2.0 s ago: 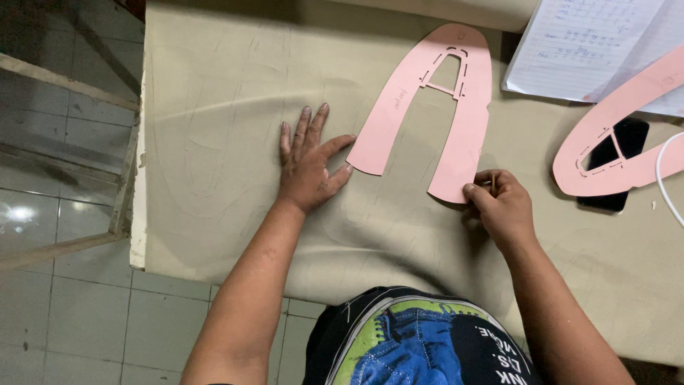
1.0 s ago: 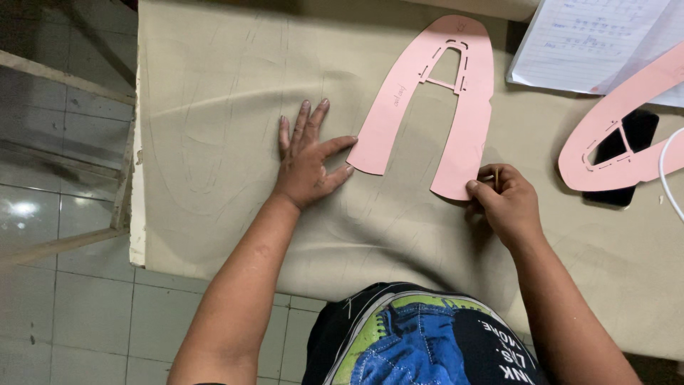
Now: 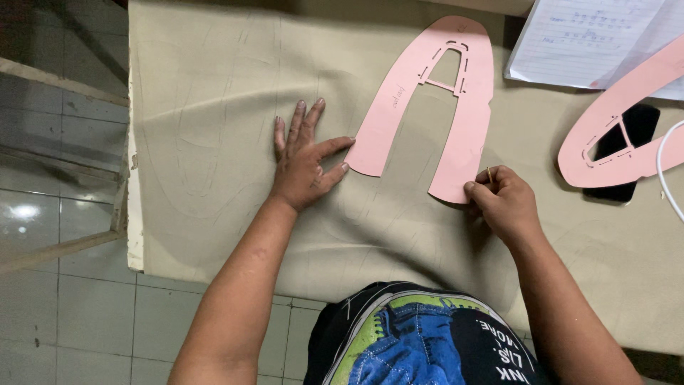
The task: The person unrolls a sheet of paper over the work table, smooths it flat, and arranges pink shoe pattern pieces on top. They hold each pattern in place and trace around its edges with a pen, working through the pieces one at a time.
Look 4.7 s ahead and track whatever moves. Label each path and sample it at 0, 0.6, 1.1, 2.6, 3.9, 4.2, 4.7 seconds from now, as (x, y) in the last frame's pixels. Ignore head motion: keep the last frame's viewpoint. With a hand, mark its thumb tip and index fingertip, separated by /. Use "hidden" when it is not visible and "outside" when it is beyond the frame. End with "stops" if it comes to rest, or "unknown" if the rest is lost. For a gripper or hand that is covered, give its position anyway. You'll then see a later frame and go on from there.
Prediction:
thin pen refill: (491, 176) (484, 178) (486, 178) (485, 180) (476, 180) stops
left hand: (347, 169)/(351, 148) (341, 164)/(350, 147) (328, 161)/(348, 148) (349, 168)/(349, 153) (366, 168)/(372, 146) (362, 167)/(371, 142) (349, 166)/(372, 148)
right hand: (470, 185)/(476, 187) (470, 184)/(472, 183) (472, 184)/(472, 184) (470, 186)/(475, 187) (460, 192)/(485, 152) (460, 195)/(482, 153) (456, 212)/(483, 146)

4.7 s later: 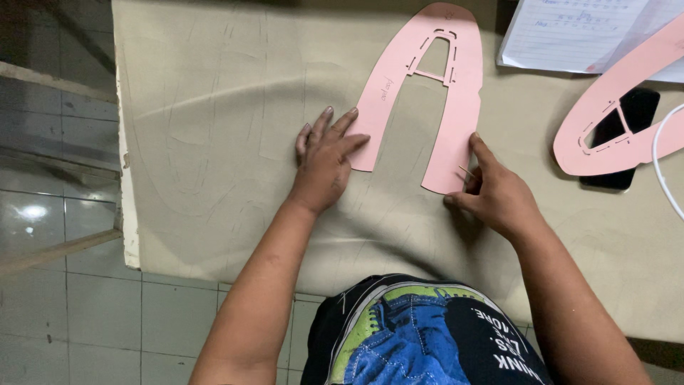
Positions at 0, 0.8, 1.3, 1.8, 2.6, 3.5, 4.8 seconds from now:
thin pen refill: (469, 174) (414, 116) (350, 139) (357, 126) (382, 86) outside (504, 47)
left hand: (342, 159)/(364, 140) (441, 177)/(418, 123) (433, 159)/(431, 124) (439, 169)/(433, 137) (447, 184)/(420, 104) (436, 187)/(452, 97) (436, 187)/(454, 99)
right hand: (451, 202)/(478, 134) (418, 106)/(415, 102) (344, 156)/(347, 147) (355, 136)/(354, 129) (378, 95)/(378, 94) outside (503, 37)/(503, 42)

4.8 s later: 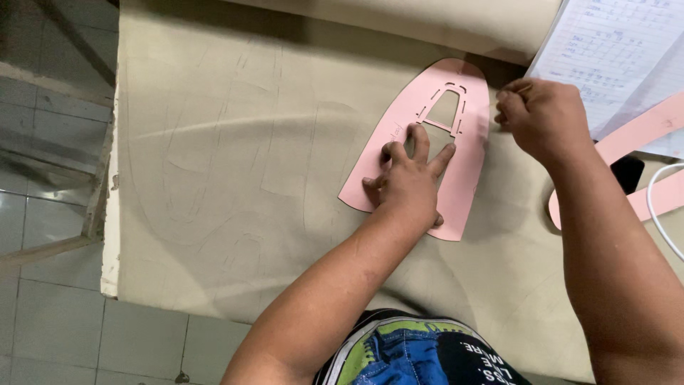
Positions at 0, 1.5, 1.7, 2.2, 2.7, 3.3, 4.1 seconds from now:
thin pen refill: (502, 102) (483, 197) (494, 172) (482, 230) (482, 252) (474, 246) (444, 247)
left hand: (432, 226)/(453, 144) (433, 228)/(452, 145) (434, 228)/(451, 145) (431, 224)/(450, 144) (430, 226)/(449, 144) (427, 222)/(447, 142) (421, 212)/(450, 145)
right hand: (502, 93)/(502, 96) (481, 199)/(482, 196) (486, 176)/(486, 174) (476, 234)/(475, 227) (473, 249)/(471, 245) (466, 248)/(466, 244) (438, 248)/(434, 238)

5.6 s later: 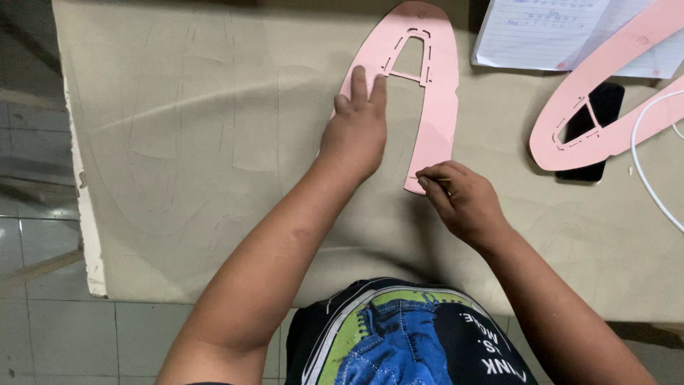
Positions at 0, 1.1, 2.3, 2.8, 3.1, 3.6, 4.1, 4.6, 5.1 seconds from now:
thin pen refill: (431, 182) (429, 143) (445, 85) (446, 83) (443, 82) (444, 68) (444, 27) (442, 22) (415, 49)
left hand: (364, 127)/(375, 75) (352, 112)/(365, 58) (352, 120)/(366, 61) (355, 120)/(367, 61) (353, 123)/(368, 63) (356, 122)/(369, 63) (356, 125)/(370, 64) (355, 128)/(369, 65) (352, 118)/(369, 63)
right hand: (424, 183)/(424, 177) (424, 147)/(425, 144) (439, 86)/(436, 85) (436, 83)/(436, 83) (431, 82)/(435, 82) (434, 72)/(437, 73) (435, 28)/(438, 29) (430, 24)/(431, 27) (407, 49)/(410, 49)

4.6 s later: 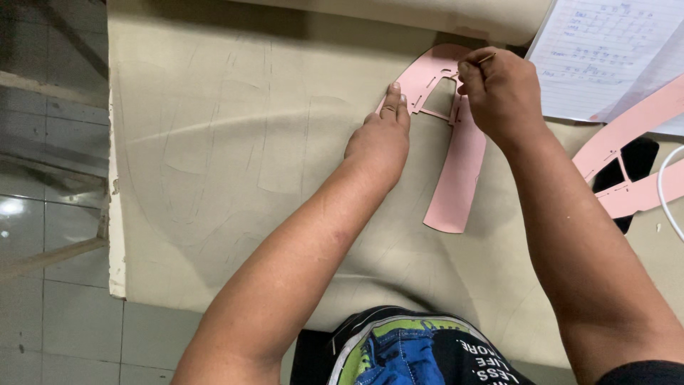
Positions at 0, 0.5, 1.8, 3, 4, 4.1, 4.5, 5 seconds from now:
thin pen refill: (476, 63) (445, 88) (435, 111) (388, 213) (373, 213) (371, 213) (439, 127) (440, 86)
left hand: (378, 156)/(398, 97) (376, 147)/(398, 95) (378, 140)/(399, 93) (367, 177)/(400, 89) (367, 170)/(404, 88) (367, 171)/(402, 89) (380, 148)/(402, 92) (383, 142)/(403, 88)
right hand: (463, 65)/(464, 66) (438, 88)/(440, 88) (430, 114)/(432, 111) (389, 213)/(384, 205) (367, 213)/(356, 204) (363, 213)/(357, 205) (443, 131)/(442, 127) (432, 89)/(434, 87)

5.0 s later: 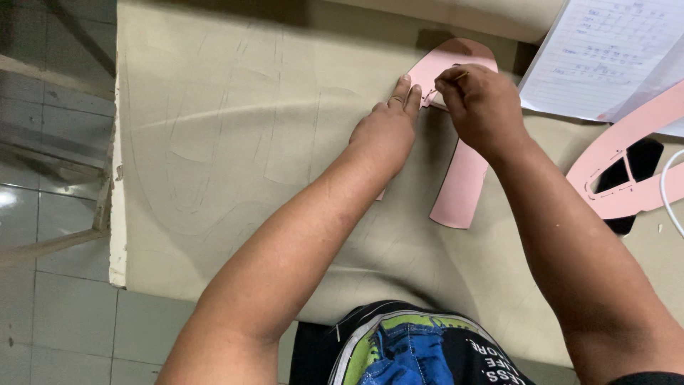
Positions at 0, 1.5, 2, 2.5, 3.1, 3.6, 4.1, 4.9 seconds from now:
thin pen refill: (449, 81) (469, 64) (478, 56) (477, 55) (491, 60) (493, 67) (491, 88) (476, 112)
left hand: (389, 137)/(411, 83) (396, 137)/(426, 84) (395, 134)/(433, 82) (394, 134)/(433, 81) (391, 140)/(448, 103) (390, 144)/(447, 103) (373, 158)/(444, 108) (373, 172)/(444, 109)
right hand: (441, 84)/(443, 82) (468, 58)/(468, 57) (468, 55)/(472, 55) (468, 55)/(470, 53) (483, 59)/(486, 60) (482, 64)/(487, 65) (484, 84)/(487, 84) (474, 115)/(475, 110)

